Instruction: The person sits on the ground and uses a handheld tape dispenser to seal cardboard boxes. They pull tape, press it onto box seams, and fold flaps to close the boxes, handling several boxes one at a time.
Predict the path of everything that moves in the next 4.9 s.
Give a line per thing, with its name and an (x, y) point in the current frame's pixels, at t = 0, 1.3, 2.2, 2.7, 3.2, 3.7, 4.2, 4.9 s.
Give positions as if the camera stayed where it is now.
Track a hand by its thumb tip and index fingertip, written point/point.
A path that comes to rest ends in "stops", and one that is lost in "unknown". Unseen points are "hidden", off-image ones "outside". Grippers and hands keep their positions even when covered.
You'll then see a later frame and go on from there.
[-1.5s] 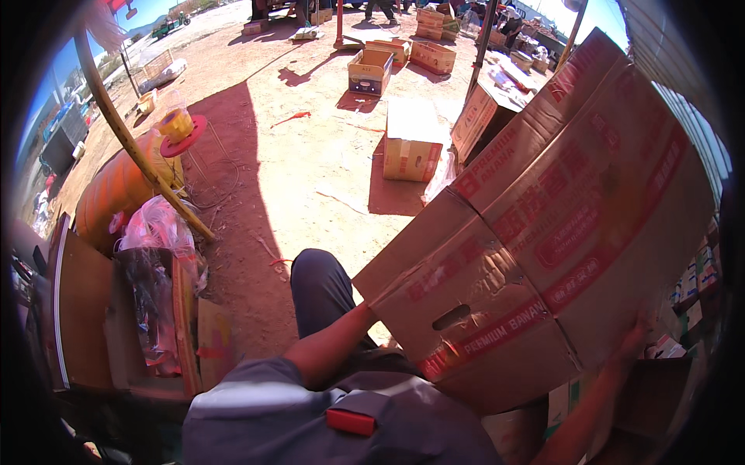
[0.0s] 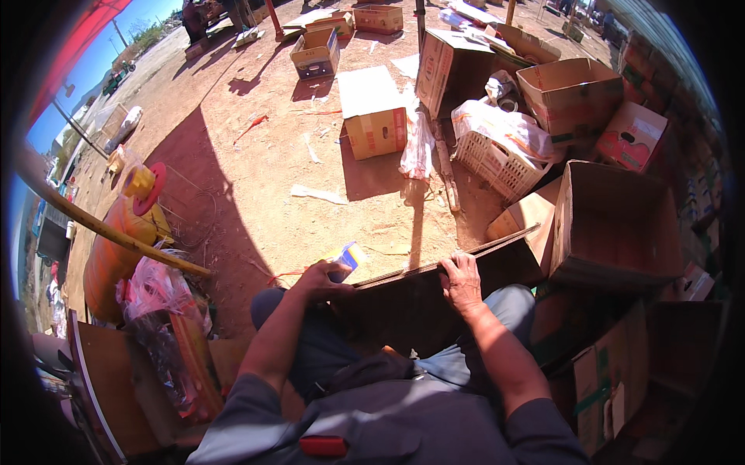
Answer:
banana carton with red print: (436, 296) (412, 265) (423, 262) (415, 264) (414, 265) (419, 255) (419, 255) (400, 282)
blue tape dispenser with yellow roll: (345, 263) (344, 285) (371, 240) (356, 271) (387, 253) (417, 266) (419, 265) (427, 257)
left hand: (350, 292)/(345, 272) (381, 298)/(381, 287) (374, 246)/(380, 231) (376, 301)/(385, 275) (381, 271)/(380, 240) (419, 265)/(414, 262) (421, 265)/(414, 261) (432, 257)/(415, 255)
right hand: (442, 278)/(442, 263) (432, 311)/(440, 286) (462, 278)/(500, 244) (465, 267)/(446, 218) (458, 272)/(443, 223) (442, 248)/(445, 228) (450, 255)/(445, 253) (479, 266)/(482, 259)

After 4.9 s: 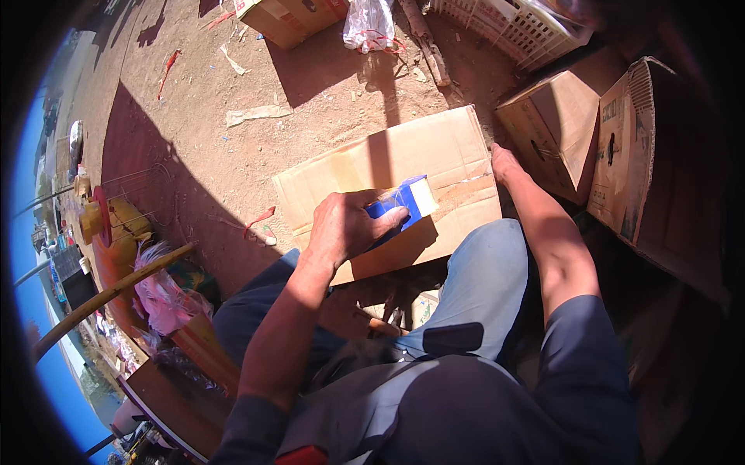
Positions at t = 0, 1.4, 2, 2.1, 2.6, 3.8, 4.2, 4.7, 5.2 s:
banana carton with red print: (387, 192) (392, 195) (390, 194) (391, 192) (385, 217) stops
blue tape dispenser with yellow roll: (398, 207) (252, 197) (238, 241) (233, 223) (292, 273) (309, 226) (314, 278) (350, 337) (301, 281)
left hand: (404, 214)/(381, 201) (273, 190)/(265, 182) (262, 253)/(261, 245) (267, 231)/(268, 224) (310, 295)/(307, 271) (316, 210)/(306, 211) (312, 305)/(297, 270) (342, 353)/(340, 320) (322, 276)/(311, 267)
right hand: (489, 160)/(492, 148) (406, 280)/(429, 263) (421, 243)/(450, 209) (421, 242)/(453, 207) (406, 242)/(411, 215) (462, 157)/(472, 147) (344, 250)/(337, 233) (396, 319)/(391, 287) (477, 210)/(480, 202)

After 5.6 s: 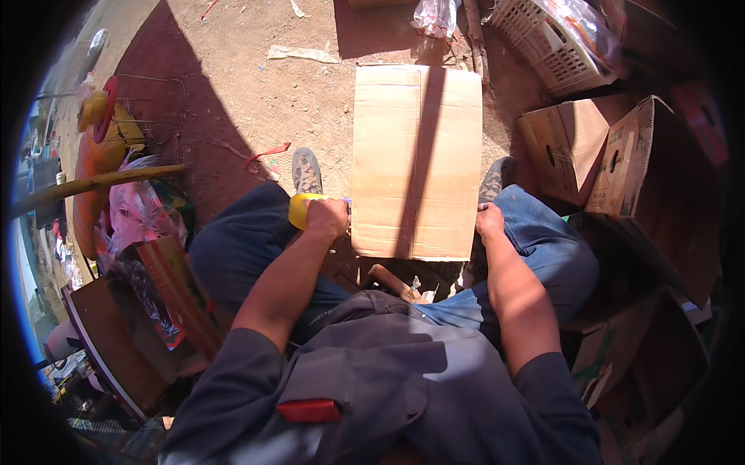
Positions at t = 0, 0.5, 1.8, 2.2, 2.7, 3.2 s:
banana carton with red print: (416, 165) (416, 164) (425, 138) outside hidden hidden
blue tape dispenser with yellow roll: (317, 210) (330, 186) (333, 197) (306, 193) (323, 190) (349, 194)
large open brown cardboard box: (654, 192) (654, 192) (654, 192) (654, 192) (654, 192) (670, 187)
left hand: (349, 215)/(341, 211) (355, 181)/(336, 168) (333, 195)/(329, 185) (302, 188)/(303, 177) (301, 175)/(315, 164) (340, 184)/(345, 174)
right hand: (470, 209)/(479, 208) (481, 238)/(468, 239) (462, 204)/(441, 200) outside (641, 262)/(666, 260) (651, 246)/(664, 246)

